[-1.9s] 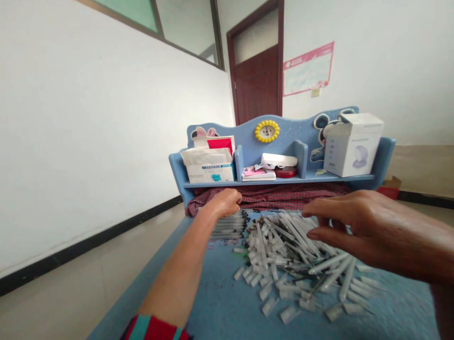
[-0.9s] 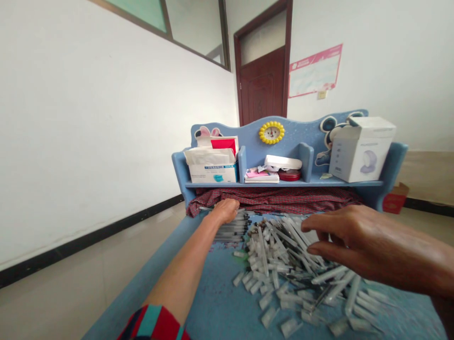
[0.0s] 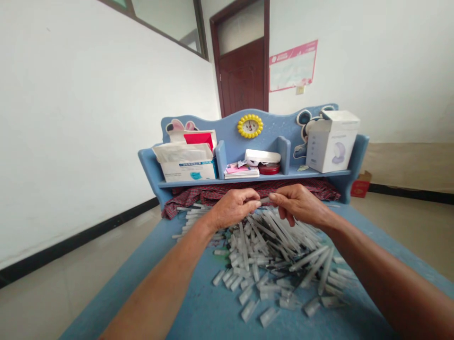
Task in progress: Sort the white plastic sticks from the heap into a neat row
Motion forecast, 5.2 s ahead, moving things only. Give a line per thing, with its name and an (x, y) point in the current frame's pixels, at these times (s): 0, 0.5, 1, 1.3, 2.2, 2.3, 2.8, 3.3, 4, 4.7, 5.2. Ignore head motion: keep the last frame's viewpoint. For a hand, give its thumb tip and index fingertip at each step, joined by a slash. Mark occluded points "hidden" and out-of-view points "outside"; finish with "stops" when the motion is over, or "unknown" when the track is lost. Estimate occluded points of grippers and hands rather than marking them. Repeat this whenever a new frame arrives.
translucent white plastic stick: (261, 201) (262, 207) (261, 206) (260, 208) (258, 212) (258, 211) (250, 212) (247, 216) (255, 215) (236, 212) (246, 211)
left hand: (260, 204)/(261, 207) (259, 212)/(251, 221) (257, 210)/(250, 220) (257, 213)/(250, 222) (259, 215)/(251, 223) (259, 216)/(251, 223) (250, 214)/(243, 221) (247, 219)/(240, 226) (252, 219)/(246, 224) (239, 216)/(235, 219) (249, 214)/(246, 218)
right hand: (268, 197)/(280, 213) (269, 210)/(279, 221) (268, 206)/(275, 216) (267, 209)/(276, 217) (265, 214)/(272, 217) (265, 210)/(273, 219) (274, 216)/(274, 216) (273, 226)/(271, 225) (271, 214)/(276, 221) (280, 222)/(288, 224) (273, 211)/(277, 219)

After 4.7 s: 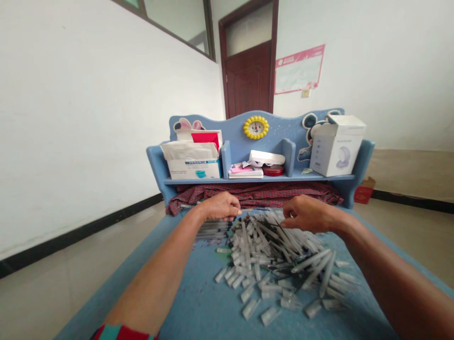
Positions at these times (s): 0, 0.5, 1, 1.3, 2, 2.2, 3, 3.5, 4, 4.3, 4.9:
translucent white plastic stick: (240, 211) (250, 210) (260, 210) hidden hidden hidden hidden hidden hidden hidden hidden
translucent white plastic stick: hidden hidden hidden hidden hidden hidden hidden (247, 207) (265, 212) stops
left hand: (243, 215)/(239, 218) (253, 213)/(250, 217) (260, 207)/(257, 212) (240, 190)/(234, 192) (258, 220)/(258, 221) (266, 227)/(267, 221) (223, 217)/(222, 212) (237, 212)/(239, 215) (261, 216)/(263, 220) (261, 219)/(263, 222) (261, 220)/(264, 223)
right hand: (283, 223)/(291, 225) (277, 212)/(280, 220) (268, 213)/(272, 218) (277, 212)/(290, 222) (299, 218)/(305, 222) (294, 222)/(305, 226) (291, 219)/(296, 221) (272, 210)/(277, 217) (271, 212)/(279, 218) (271, 214)/(278, 219) (273, 215)/(277, 220)

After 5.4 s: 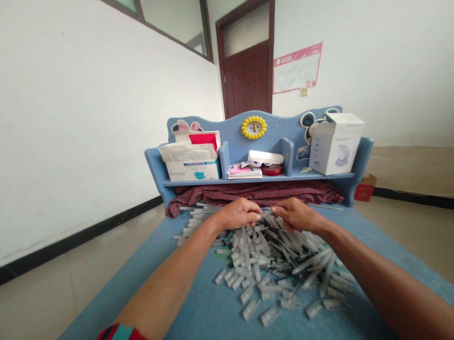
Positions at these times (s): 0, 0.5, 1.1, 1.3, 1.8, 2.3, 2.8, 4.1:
translucent white plastic stick: (265, 213) (267, 217) (266, 219) (266, 220) (262, 224) (259, 223) (263, 219) (262, 219)
left hand: (260, 220)/(263, 223) (261, 223)/(263, 226) (261, 225)/(264, 228) (260, 225)/(264, 228) (258, 228)/(257, 232) (255, 228)/(255, 229) (258, 228)/(258, 226) (258, 225)/(258, 228)
right hand: (271, 213)/(276, 221) (272, 217)/(279, 223) (272, 221)/(283, 227) (273, 222)/(282, 228) (277, 228)/(278, 226) (274, 218)/(276, 222) (272, 218)/(283, 226) (269, 220)/(269, 214)

